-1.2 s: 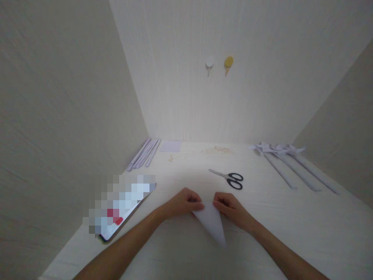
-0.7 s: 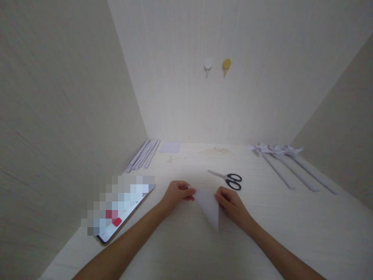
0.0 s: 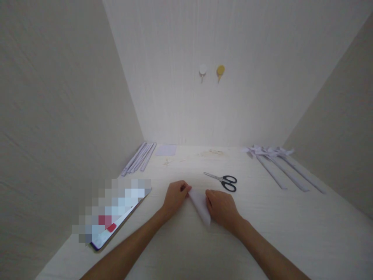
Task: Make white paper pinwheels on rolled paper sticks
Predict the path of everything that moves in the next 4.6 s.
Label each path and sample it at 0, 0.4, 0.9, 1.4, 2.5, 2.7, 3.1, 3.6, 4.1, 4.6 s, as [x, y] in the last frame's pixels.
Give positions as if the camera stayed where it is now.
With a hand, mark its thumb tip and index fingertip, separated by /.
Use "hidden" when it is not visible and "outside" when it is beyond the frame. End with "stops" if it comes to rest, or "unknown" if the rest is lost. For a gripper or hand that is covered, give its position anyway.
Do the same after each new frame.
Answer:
white square paper sheet: [201, 204] [201, 204] [203, 205] [201, 210] [201, 186] [201, 185] [201, 185] [202, 189] stops
left hand: [191, 186]/[189, 193] [190, 186]/[189, 189] [204, 216]/[208, 207] [200, 227]/[209, 209] [203, 222]/[209, 194] [204, 234]/[211, 202] [203, 229]/[208, 201] [199, 202]/[200, 187] [198, 188]/[197, 176] [200, 198]/[200, 185]
right hand: [209, 197]/[208, 201] [209, 197]/[207, 192] [210, 197]/[205, 187] [210, 198]/[204, 194] [214, 191]/[206, 183] [214, 191]/[206, 183] [215, 192]/[205, 184] [215, 193]/[204, 187] stops

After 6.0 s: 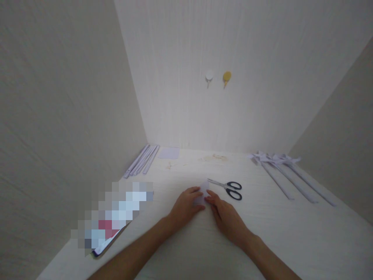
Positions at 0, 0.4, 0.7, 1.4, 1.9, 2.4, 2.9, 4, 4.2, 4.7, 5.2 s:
white square paper sheet: [203, 193] [203, 193] [203, 194] [203, 192] [208, 196] [209, 194] [209, 194] [210, 201] [208, 196] [210, 205] [205, 205]
left hand: [203, 207]/[204, 193] [201, 205]/[203, 194] [202, 208]/[204, 194] [197, 201]/[200, 196] [200, 208]/[205, 205] [206, 210]/[207, 190] [206, 212]/[206, 190] [199, 191]/[200, 190] [198, 191]/[197, 187] [204, 204]/[202, 194] [205, 199]/[204, 195]
right hand: [214, 206]/[206, 192] [215, 206]/[207, 192] [213, 207]/[206, 192] [215, 200]/[212, 189] [211, 199]/[211, 210] [212, 200]/[213, 207] [212, 201]/[215, 208] [212, 211]/[208, 210] [212, 212]/[207, 208] [213, 202]/[212, 193] [217, 211]/[202, 193]

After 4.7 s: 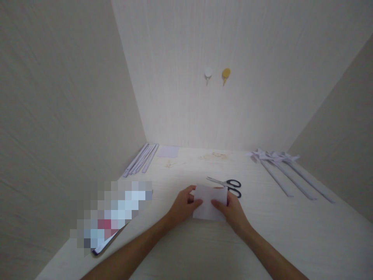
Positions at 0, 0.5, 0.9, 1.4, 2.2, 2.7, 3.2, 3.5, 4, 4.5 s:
white square paper sheet: [210, 203] [204, 203] [203, 205] [211, 196] [216, 196] stops
left hand: [204, 202]/[202, 192] [205, 197]/[204, 193] [204, 200]/[207, 193] [203, 195]/[200, 191] [208, 202]/[209, 206] stops
right hand: [213, 200]/[212, 191] [216, 209]/[202, 191] [209, 206]/[202, 192] [209, 199]/[210, 196] [210, 198]/[215, 191] stops

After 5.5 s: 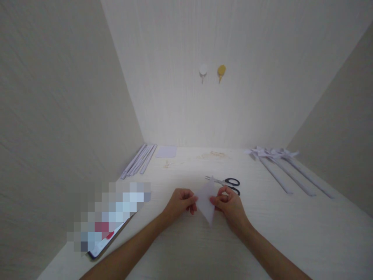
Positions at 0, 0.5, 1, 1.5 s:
right hand: [210, 197]/[220, 196] [207, 203]/[207, 200] [208, 202]/[207, 190] [210, 200]/[211, 181]

